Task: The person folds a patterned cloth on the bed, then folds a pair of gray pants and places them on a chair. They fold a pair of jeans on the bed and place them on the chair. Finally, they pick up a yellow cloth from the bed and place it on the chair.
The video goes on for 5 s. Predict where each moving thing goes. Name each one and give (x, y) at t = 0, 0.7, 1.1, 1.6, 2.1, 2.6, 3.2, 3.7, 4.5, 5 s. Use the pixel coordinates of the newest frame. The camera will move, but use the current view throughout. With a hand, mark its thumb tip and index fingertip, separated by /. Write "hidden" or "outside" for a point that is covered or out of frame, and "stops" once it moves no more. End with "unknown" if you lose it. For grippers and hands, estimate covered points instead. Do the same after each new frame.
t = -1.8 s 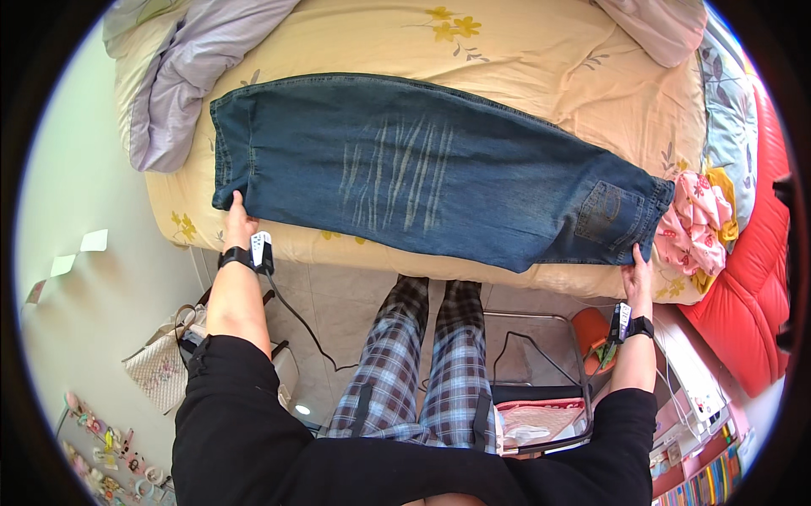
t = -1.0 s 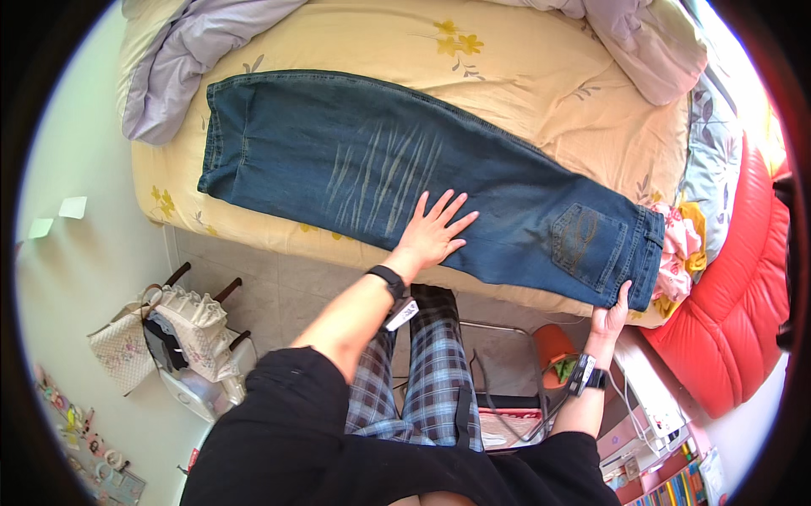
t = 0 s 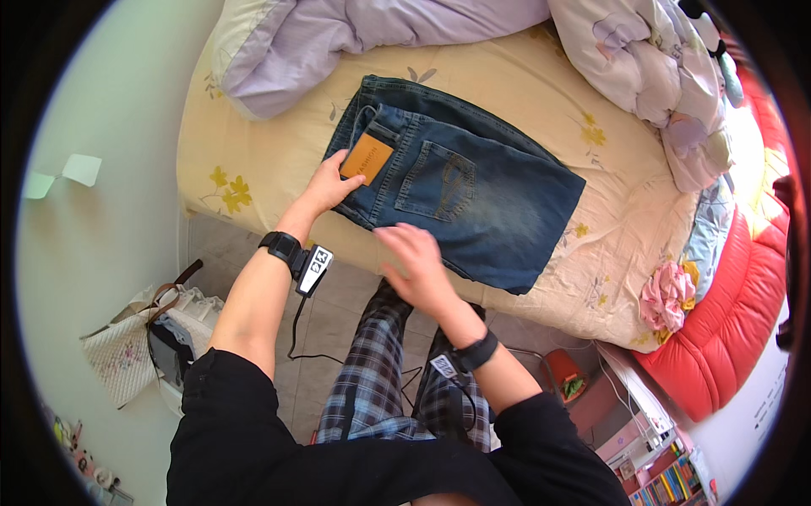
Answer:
blue jeans: (459, 183) (448, 186) (455, 187) (416, 146) (406, 163) (405, 169) (406, 170) (412, 173) (415, 172) (390, 161)
left hand: (365, 177)/(350, 150) (461, 220)/(467, 183) (458, 258)/(474, 232) (329, 192)/(343, 189) (337, 192)/(313, 203) (337, 207)/(366, 202) (317, 207)/(320, 211) (330, 216)/(326, 199) (251, 235)/(254, 226) unknown
right hand: (389, 269)/(383, 235) (525, 254)/(531, 243) (515, 257)/(534, 224) (363, 234)/(358, 191) (484, 141)/(494, 107) (436, 98)/(453, 107) (445, 70)/(449, 74) (431, 80)/(432, 80) (465, 116)/(475, 104) (425, 115)/(438, 99)

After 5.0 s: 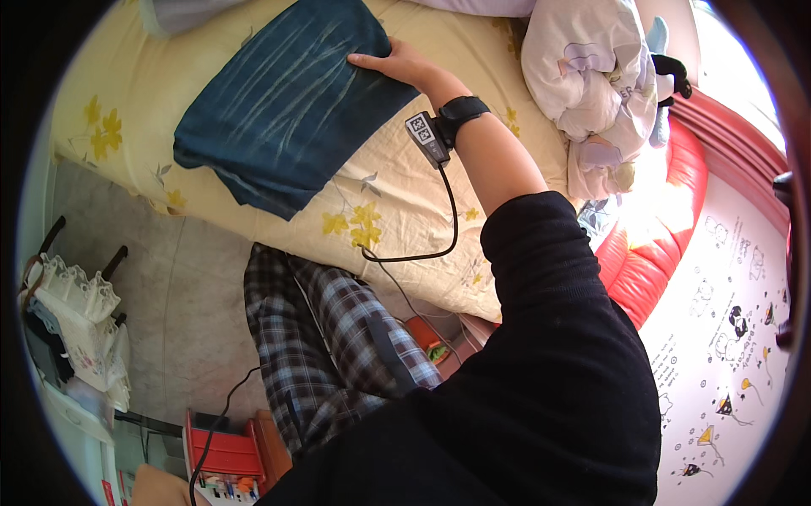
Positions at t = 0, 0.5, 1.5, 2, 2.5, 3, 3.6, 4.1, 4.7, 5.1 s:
blue jeans: (291, 104) (288, 109) (296, 116) (301, 167) (293, 396) (182, 471) (111, 433) (53, 364) (49, 366) hidden
right hand: (352, 60)/(369, 49) (359, 63)/(373, 55) (405, 78)/(407, 69) (389, 127)/(381, 120) (384, 283)/(364, 262) (201, 360)/(195, 342) (123, 344)/(128, 330) (68, 288)/(73, 277) (62, 299)/(44, 287) (68, 302)/(54, 278)

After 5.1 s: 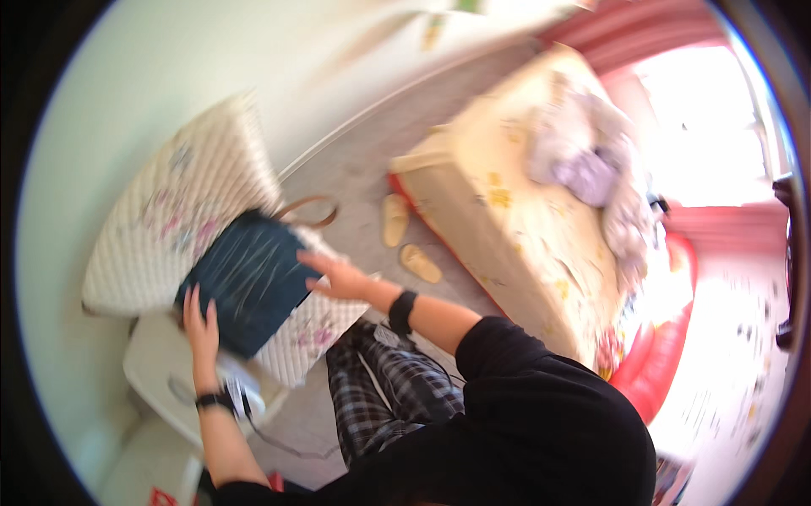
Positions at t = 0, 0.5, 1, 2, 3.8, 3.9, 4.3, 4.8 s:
pink and yellow clothes bundle: (611, 350) (611, 350) (611, 350) (611, 350) (624, 312) (626, 311) (616, 328) (619, 358)
left hand: (209, 304)/(197, 287) (339, 316)/(338, 315) (415, 240)/(400, 240) (593, 289)/(588, 285) (602, 310)/(603, 302) (600, 311)/(602, 306) (606, 314)/(600, 319) (624, 350)/(618, 355)
right hand: (309, 285)/(299, 255) (506, 331)/(501, 319) (559, 360)/(555, 352) (591, 362)/(589, 359) (622, 337)/(622, 336) (625, 338)/(626, 337) (614, 348)/(613, 348) (613, 359)/(610, 370)

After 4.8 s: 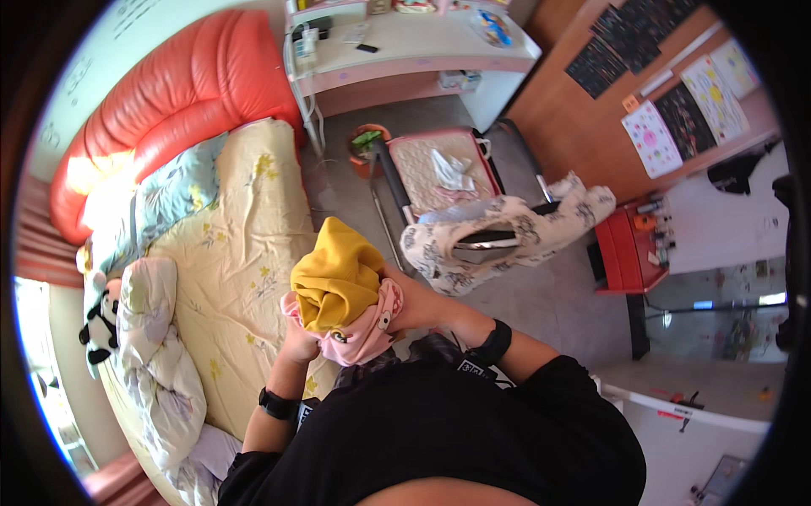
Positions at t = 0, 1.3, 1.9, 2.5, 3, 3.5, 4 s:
pink and yellow clothes bundle: (342, 293) (547, 217) (576, 222) (548, 233) (544, 237) (554, 210) (554, 210)
left hand: (339, 321)/(333, 287) (472, 294)/(469, 277) (452, 312)/(443, 294) (475, 301)/(469, 286) (474, 298)/(469, 283) (487, 270)/(484, 273) (565, 290)/(569, 289)
right hand: (377, 332)/(364, 275) (546, 207)/(555, 189) (591, 219)/(588, 203) (560, 230)/(570, 187) (557, 238)/(568, 195) (584, 251)/(594, 228) (607, 317)/(617, 307)

